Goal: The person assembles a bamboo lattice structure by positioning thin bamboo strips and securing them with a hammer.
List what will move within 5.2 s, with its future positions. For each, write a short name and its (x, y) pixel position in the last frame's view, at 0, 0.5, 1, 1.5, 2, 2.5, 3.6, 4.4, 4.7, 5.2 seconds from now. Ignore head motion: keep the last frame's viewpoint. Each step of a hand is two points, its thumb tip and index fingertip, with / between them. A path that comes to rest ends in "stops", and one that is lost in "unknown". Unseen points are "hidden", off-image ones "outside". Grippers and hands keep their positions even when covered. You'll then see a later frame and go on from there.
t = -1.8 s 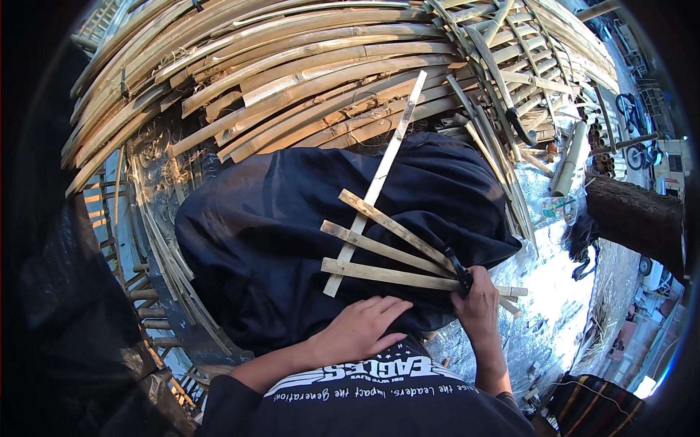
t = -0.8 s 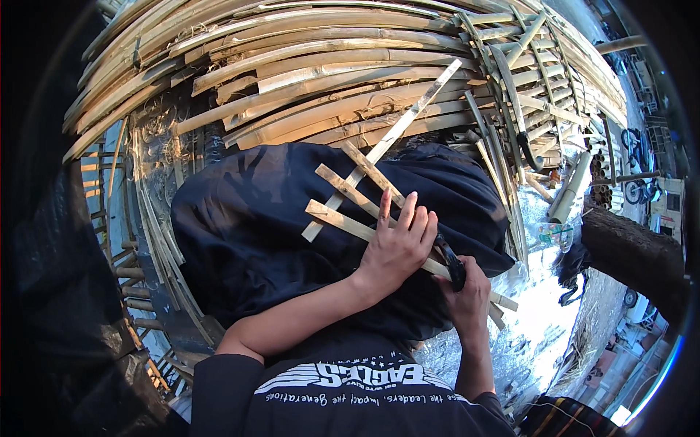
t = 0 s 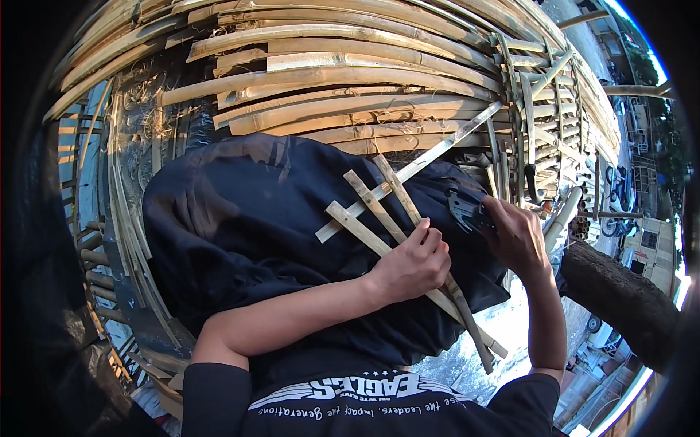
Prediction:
black claw hammer: (478, 217) (450, 192) (439, 184) (440, 185) (438, 189) (443, 205) (450, 203) (455, 196) (481, 169) (483, 161)
right hand: (484, 224)/(487, 206) (464, 188)/(457, 178) (454, 189)/(448, 175) (461, 186)/(452, 172) (458, 190)/(449, 173) (460, 190)/(451, 169) (461, 195)/(450, 177) (460, 200)/(459, 176) (480, 182)/(482, 161) (470, 169)/(481, 161)

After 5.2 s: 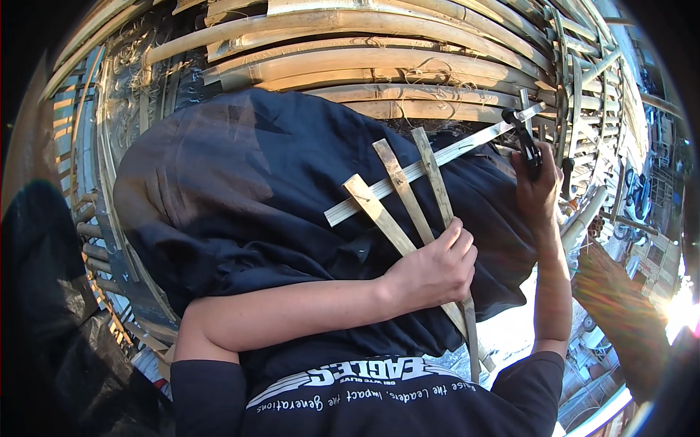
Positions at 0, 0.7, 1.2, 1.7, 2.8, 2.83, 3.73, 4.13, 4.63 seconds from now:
black claw hammer: (528, 147) (502, 201) (496, 201) (486, 172) (497, 184) (498, 187) (513, 190) (491, 164) (486, 171)
right hand: (512, 154)/(526, 147) (506, 202)/(508, 178) (502, 195)/(506, 180) (506, 176)/(507, 165) (507, 175)/(513, 164) (507, 176)/(513, 165) (513, 180)/(521, 165) (499, 181)/(508, 163) (506, 174)/(510, 165)

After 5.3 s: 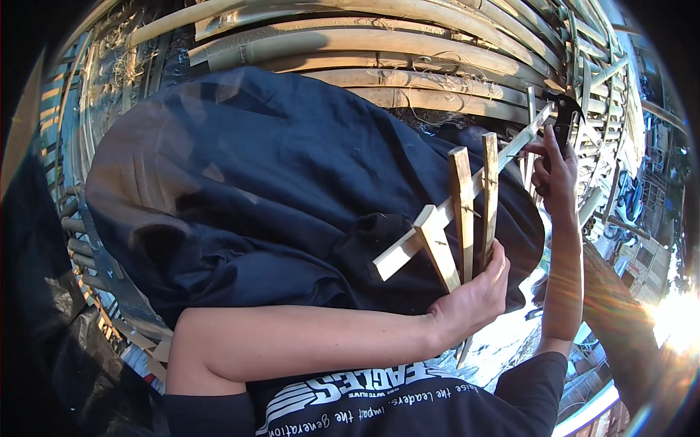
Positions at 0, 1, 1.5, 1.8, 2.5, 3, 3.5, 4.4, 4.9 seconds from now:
fan-shaped bamboo lattice frame: (490, 188) (480, 194) (468, 188) (462, 184) (450, 178) (432, 182) (392, 234) (396, 246) (394, 247)
black claw hammer: (562, 126) (558, 141) (545, 157) (547, 141) (532, 139) (536, 137) (516, 122) (502, 111) (520, 114)
left hand: (480, 285)/(483, 259) (471, 280)/(472, 264) (469, 278)/(467, 263) (470, 276)/(466, 263) (468, 274)/(465, 264) (462, 344)/(498, 314) (407, 135)/(396, 138) (421, 232)/(424, 192) (416, 228)/(425, 185)
right hand: (550, 128)/(543, 141) (525, 164)/(531, 149) (541, 170)/(531, 164) (531, 138)/(531, 150) (520, 119)/(517, 126) (512, 124)/(507, 127) (481, 125)/(485, 120) (487, 108)/(478, 119) (505, 110)/(496, 120)

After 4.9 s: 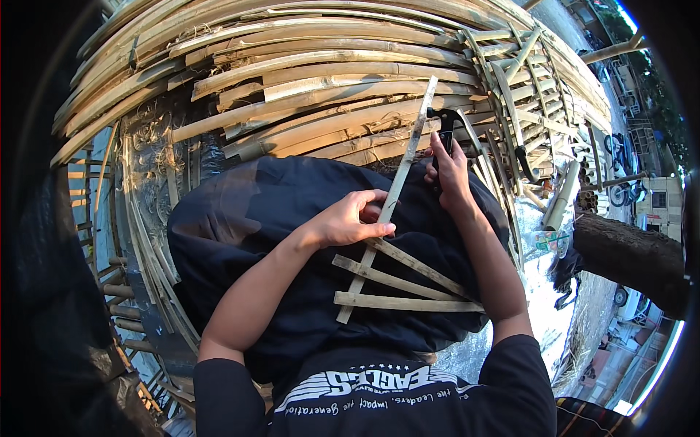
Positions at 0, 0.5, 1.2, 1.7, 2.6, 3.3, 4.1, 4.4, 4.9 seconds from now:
fan-shaped bamboo lattice frame: (388, 250) (379, 246) (350, 217) (349, 219) (346, 221) (352, 213) stops
black claw hammer: (446, 133) (476, 133) (451, 141) (447, 144) (444, 143) (442, 142) (450, 139) stops
left hand: (396, 229)/(398, 205) (385, 219)/(389, 200) (356, 180)/(355, 180) (345, 173)/(346, 166) (345, 178)/(343, 172) outside/(562, 426) (519, 391)/(605, 402) (531, 362)/(611, 395) (528, 313)/(614, 387)
right hand: (434, 135)/(434, 145) (463, 142)/(462, 150) (448, 143)/(440, 154) (443, 144)/(435, 155) (439, 147)/(434, 157) (440, 147)/(430, 154) (450, 146)/(442, 152) (448, 149)/(436, 153) (448, 149)/(435, 154)

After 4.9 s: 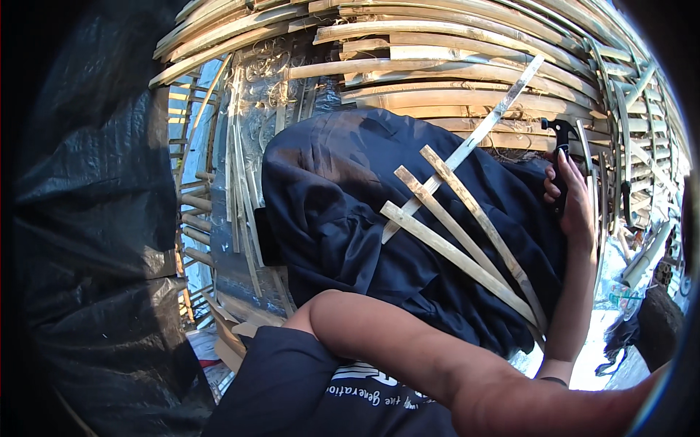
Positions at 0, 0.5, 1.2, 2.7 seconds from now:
black claw hammer: (562, 145) (554, 148) stops
right hand: (559, 152)/(545, 153) (549, 154)/(546, 162) stops

